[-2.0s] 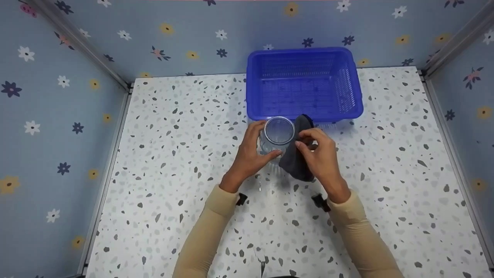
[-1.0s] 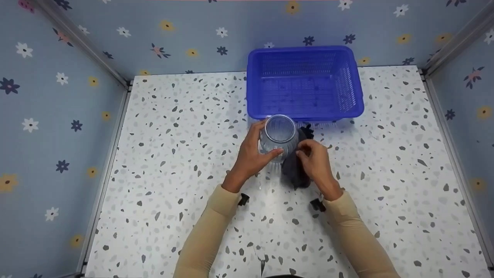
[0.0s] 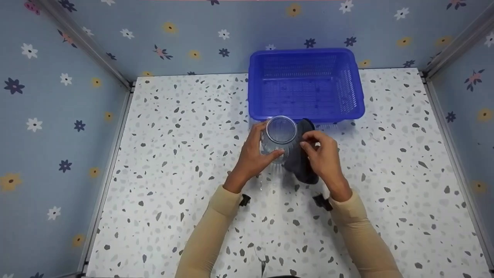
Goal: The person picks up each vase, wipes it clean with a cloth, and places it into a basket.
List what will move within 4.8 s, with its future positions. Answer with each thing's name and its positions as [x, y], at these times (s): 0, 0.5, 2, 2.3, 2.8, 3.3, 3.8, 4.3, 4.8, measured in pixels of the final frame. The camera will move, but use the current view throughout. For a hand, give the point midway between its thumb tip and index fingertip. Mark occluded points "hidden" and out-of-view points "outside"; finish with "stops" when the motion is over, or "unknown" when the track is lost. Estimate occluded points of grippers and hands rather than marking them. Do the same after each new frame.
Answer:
dark gray cloth: [300, 155] [301, 151] [297, 163] [299, 158] [301, 151] [300, 152] [297, 165] [295, 168] [299, 157]
right hand: [296, 136] [294, 133] [293, 146] [296, 141] [295, 132] [296, 134] [294, 145] [291, 151] [296, 139]

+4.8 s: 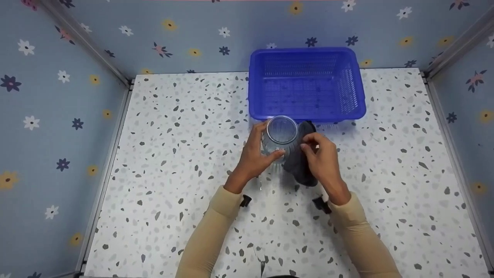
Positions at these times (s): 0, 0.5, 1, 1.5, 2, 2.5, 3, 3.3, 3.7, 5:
dark gray cloth: [299, 158] [299, 153] [299, 156] [296, 167] [296, 167] [300, 157] [301, 152] [301, 151] [300, 154] [300, 155]
right hand: [297, 139] [295, 134] [297, 140] [291, 151] [292, 149] [297, 138] [295, 132] [296, 133] [298, 137] [298, 137]

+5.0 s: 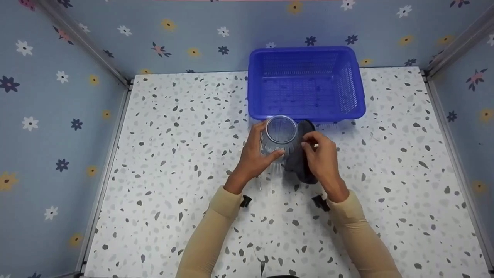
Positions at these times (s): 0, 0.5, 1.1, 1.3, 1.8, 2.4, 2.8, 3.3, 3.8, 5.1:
dark gray cloth: [299, 155] [301, 152] [297, 163] [296, 166] [295, 168] [301, 152] [299, 152] [299, 156] [295, 167] [300, 152]
right hand: [297, 137] [296, 133] [295, 143] [292, 146] [291, 148] [296, 134] [294, 133] [298, 139] [291, 148] [296, 133]

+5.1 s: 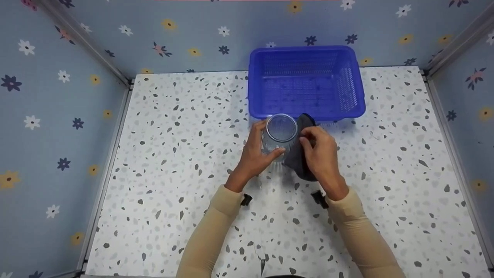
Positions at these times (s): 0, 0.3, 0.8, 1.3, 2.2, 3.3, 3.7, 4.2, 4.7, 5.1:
dark gray cloth: [300, 151] [300, 153] [297, 163] [294, 167] [300, 150] [295, 167] [296, 166] [300, 152] stops
right hand: [296, 132] [297, 134] [294, 144] [290, 149] [295, 130] [291, 148] [292, 145] [296, 132] stops

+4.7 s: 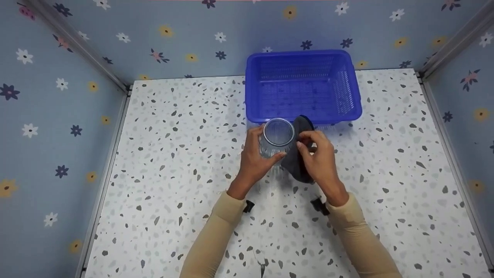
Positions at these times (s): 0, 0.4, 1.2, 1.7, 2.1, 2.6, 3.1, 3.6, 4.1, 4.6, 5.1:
dark gray cloth: [297, 153] [298, 153] [296, 153] [296, 154] [296, 159] [294, 165] [293, 166] [298, 153] [297, 155] [294, 163] [294, 165]
right hand: [293, 136] [294, 137] [291, 137] [292, 138] [293, 144] [289, 149] [290, 147] [293, 137] [294, 139] [290, 147] [289, 149]

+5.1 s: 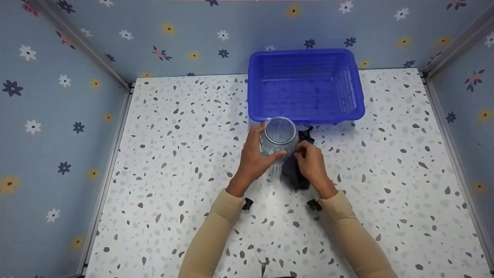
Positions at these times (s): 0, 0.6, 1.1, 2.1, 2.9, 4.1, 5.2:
dark gray cloth: [296, 164] [299, 154] [300, 153] [296, 164] [299, 152] [297, 163] [298, 157]
right hand: [291, 148] [295, 137] [296, 136] [292, 146] [296, 135] [292, 145] [295, 140]

